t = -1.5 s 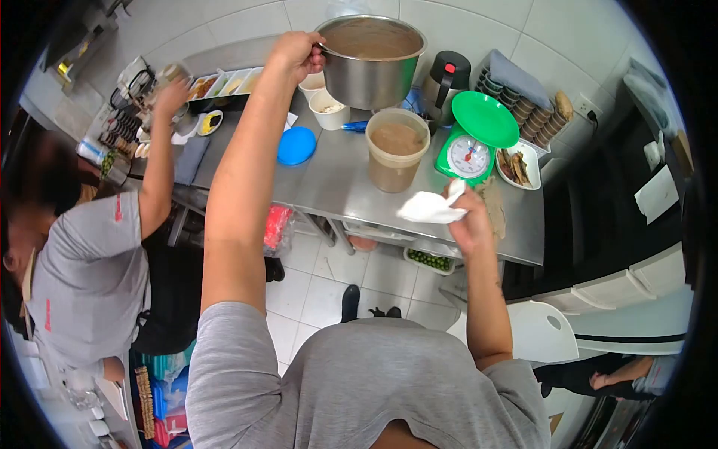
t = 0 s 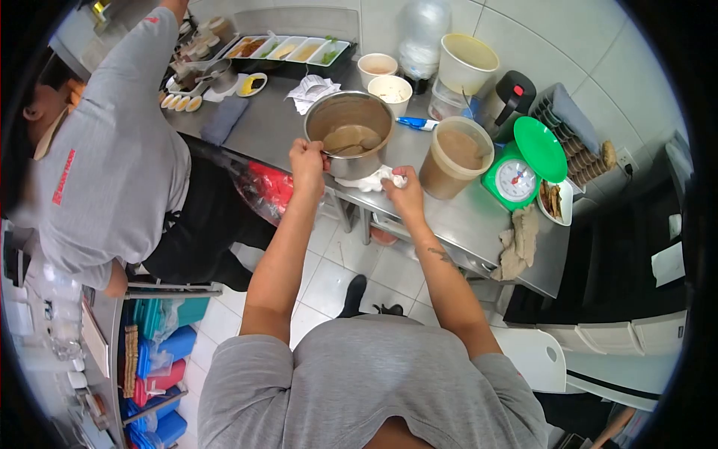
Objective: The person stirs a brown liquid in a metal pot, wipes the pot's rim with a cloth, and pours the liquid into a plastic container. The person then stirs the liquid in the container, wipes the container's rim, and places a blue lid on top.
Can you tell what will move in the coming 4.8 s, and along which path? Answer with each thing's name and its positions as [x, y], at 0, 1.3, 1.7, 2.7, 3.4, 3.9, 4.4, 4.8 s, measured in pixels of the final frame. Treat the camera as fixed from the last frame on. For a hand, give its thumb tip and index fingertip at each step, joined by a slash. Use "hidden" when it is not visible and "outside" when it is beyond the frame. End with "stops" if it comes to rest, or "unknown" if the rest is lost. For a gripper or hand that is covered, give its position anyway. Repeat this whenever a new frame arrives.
metal pot: [349, 134] [386, 123] stops
white cloth: [374, 180] [404, 180] stops
beige rag: [517, 242] [482, 235] [469, 222] [481, 185] [476, 199] [480, 215] stops
left hand: [320, 141]/[313, 147] [356, 191]/[364, 202] [469, 235]/[467, 229] [485, 156]/[480, 152] [464, 132]/[463, 130] [465, 142]/[462, 139] [459, 128]/[463, 122] [465, 141]/[466, 134]
right hand: [392, 181]/[397, 174] [502, 231]/[502, 228] [482, 224]/[478, 217] [510, 136]/[508, 134] [503, 145]/[506, 137] [506, 178]/[506, 170] [496, 135]/[489, 132] [497, 163]/[498, 158]

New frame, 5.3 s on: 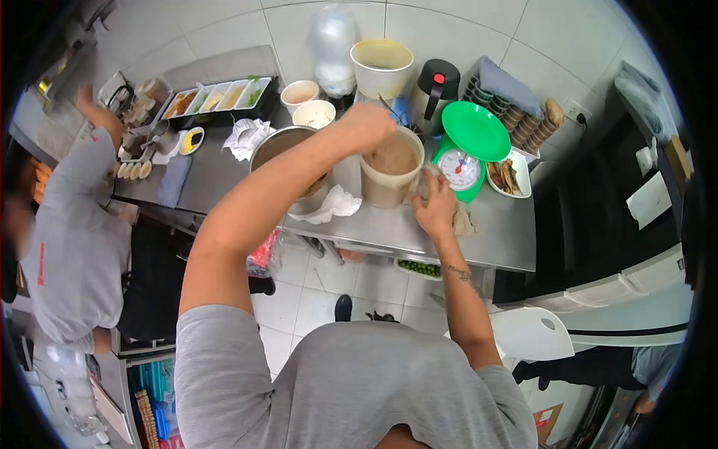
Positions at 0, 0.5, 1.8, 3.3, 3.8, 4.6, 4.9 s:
metal stirring spoon: [375, 153] hidden [379, 152] [379, 150] [387, 150] [403, 150] [400, 150]
left hand: [379, 144]/[382, 137] [394, 154]/[390, 146] [381, 143]/[379, 134] [382, 141]/[379, 135] [388, 158]/[392, 153] [400, 143]/[406, 136] [371, 147]/[375, 144]
right hand: [419, 196]/[431, 173] [388, 217]/[421, 177] [381, 209]/[416, 179] stops

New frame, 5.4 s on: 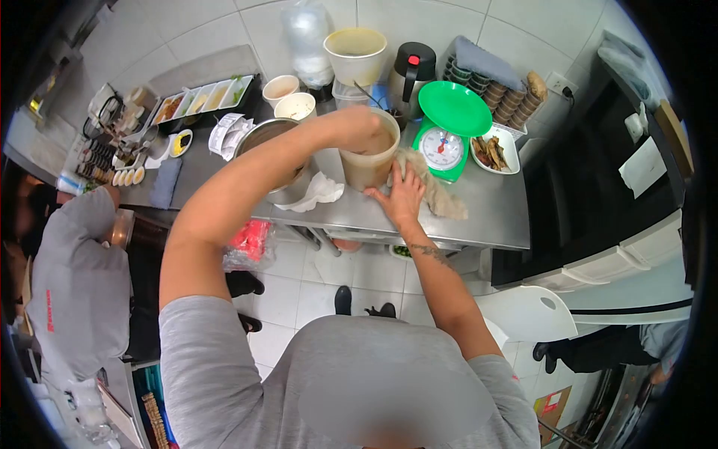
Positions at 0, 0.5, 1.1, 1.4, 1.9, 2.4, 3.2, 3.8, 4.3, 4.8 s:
left hand: [361, 134]/[358, 132] [359, 128]/[361, 122] [365, 125]/[366, 123] [367, 125]/[369, 120] [355, 130]/[357, 126] [359, 134]/[362, 126] [367, 138]/[367, 131] [362, 130]/[361, 125] [362, 130]/[362, 128] [363, 123]/[366, 118]

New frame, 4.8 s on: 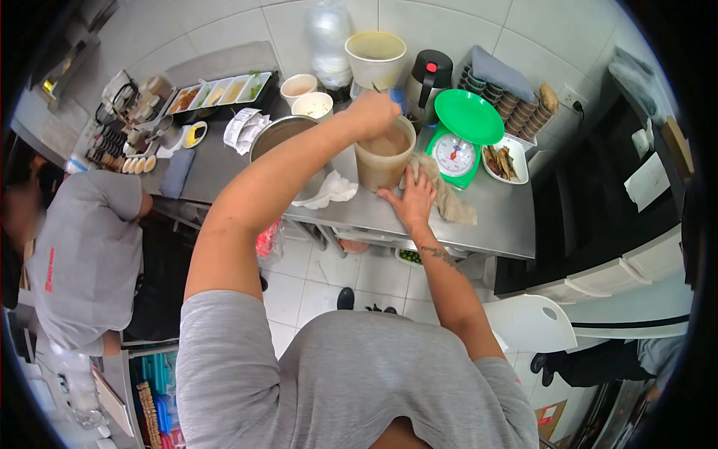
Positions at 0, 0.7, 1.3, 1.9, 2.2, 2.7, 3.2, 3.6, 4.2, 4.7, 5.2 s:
beige rag: [445, 194] [445, 194] [445, 194] [445, 194] [445, 194] [431, 184] [449, 202] stops
round blue lid: hidden hidden hidden hidden hidden hidden hidden hidden hidden [236, 130] [370, 126]
left hand: [381, 125]/[384, 121] [386, 136]/[384, 130] [387, 139]/[386, 131] [382, 137]/[384, 132] [385, 129]/[391, 125] [414, 118]/[427, 103] [449, 204]/[445, 197] [271, 208]/[269, 214] [260, 146]/[257, 144] [225, 131]/[220, 127] [382, 156]/[386, 142]
right hand: [380, 192]/[410, 162] [380, 193]/[410, 163] [379, 192]/[410, 163] [380, 193]/[410, 162] [384, 193]/[411, 163] [453, 179]/[453, 168] [460, 186]/[458, 184] [421, 153]/[417, 148] [324, 198]/[333, 169] [342, 208]/[354, 182] [387, 197]/[418, 163]

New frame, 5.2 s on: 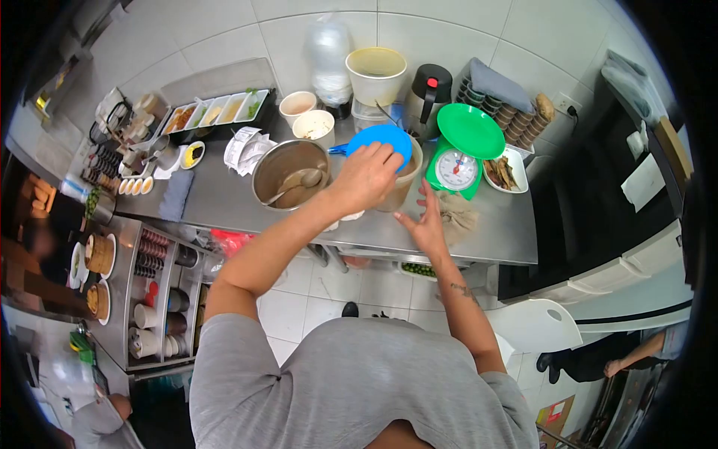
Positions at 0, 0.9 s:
round blue lid: [380, 148] [400, 159]
left hand: [393, 178]/[397, 164] [430, 187]/[415, 136]
right hand: [396, 216]/[425, 181] [384, 207]/[420, 159]

